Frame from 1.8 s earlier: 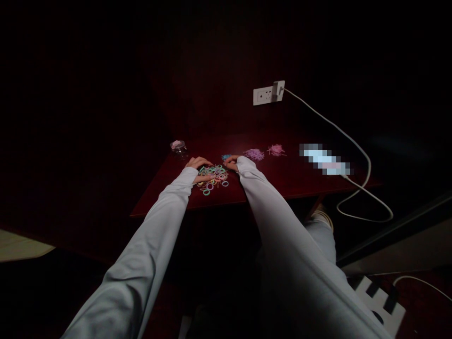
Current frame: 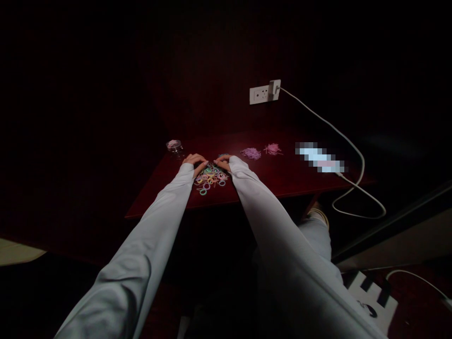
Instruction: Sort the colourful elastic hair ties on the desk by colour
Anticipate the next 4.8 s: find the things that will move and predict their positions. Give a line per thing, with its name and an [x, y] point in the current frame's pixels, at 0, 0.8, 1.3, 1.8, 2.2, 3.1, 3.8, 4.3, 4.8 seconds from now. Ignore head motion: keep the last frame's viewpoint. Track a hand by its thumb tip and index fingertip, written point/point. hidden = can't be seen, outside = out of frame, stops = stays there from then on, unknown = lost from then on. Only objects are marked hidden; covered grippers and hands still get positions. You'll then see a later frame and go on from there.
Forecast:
left hand: [206, 162]/[207, 164] [207, 161]/[207, 166] [208, 162]/[205, 168] [206, 160]/[203, 168] [203, 158]/[199, 165] [205, 161]/[204, 165] [212, 174]/[213, 171] [208, 163]/[206, 165] [205, 158]/[201, 161]
right hand: [208, 161]/[214, 164] [205, 164]/[210, 167] [226, 150]/[226, 153] [220, 147]/[221, 154] [201, 162]/[205, 167] [228, 152]/[228, 156] [214, 153]/[221, 163] [213, 159]/[220, 168] [212, 163]/[219, 168]

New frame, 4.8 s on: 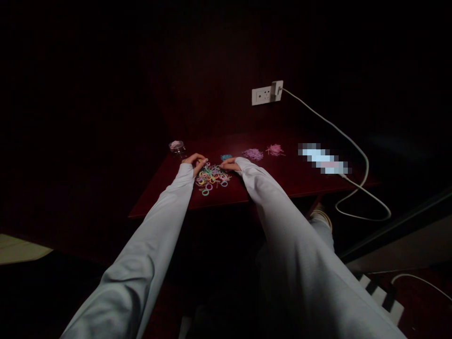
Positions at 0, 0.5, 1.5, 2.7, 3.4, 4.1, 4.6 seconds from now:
left hand: [207, 159]/[203, 162] [210, 166]/[209, 164] [207, 172]/[210, 171] [208, 170]/[210, 170] [207, 173]/[209, 172] [208, 168]/[209, 167] [209, 167]/[210, 167]
right hand: [214, 164]/[221, 169] [209, 170]/[214, 168] [219, 171]/[221, 171] [215, 172]/[222, 171] [212, 171]/[222, 171] [209, 166]/[217, 165] [205, 165]/[210, 170]

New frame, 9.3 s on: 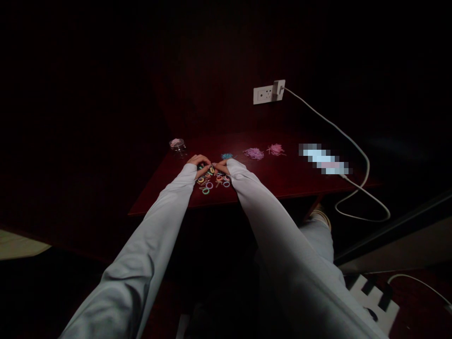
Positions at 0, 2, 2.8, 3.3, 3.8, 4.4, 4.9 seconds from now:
left hand: [209, 165]/[209, 166] [189, 160]/[192, 162] [198, 161]/[196, 164] [201, 171]/[198, 168] [203, 163]/[202, 166] [207, 162]/[206, 164] [206, 161]/[207, 165]
right hand: [207, 162]/[214, 171] [215, 160]/[214, 162] [217, 160]/[215, 161] [217, 161]/[215, 162] [215, 163]/[212, 162] [203, 160]/[209, 164] [207, 158]/[214, 163]

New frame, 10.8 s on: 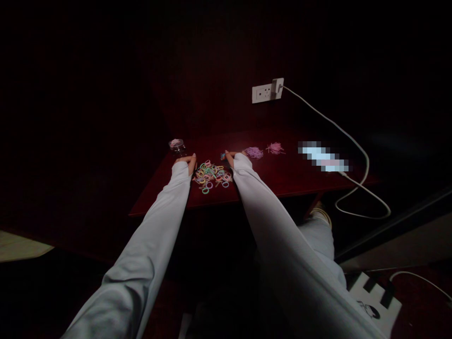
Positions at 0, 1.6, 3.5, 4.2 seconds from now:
left hand: [196, 154]/[194, 168] [204, 160]/[200, 165] [207, 159]/[206, 164] [200, 155]/[197, 171]
right hand: [223, 150]/[224, 159] [211, 164]/[212, 165] [207, 164]/[209, 165] [206, 168]/[206, 167]

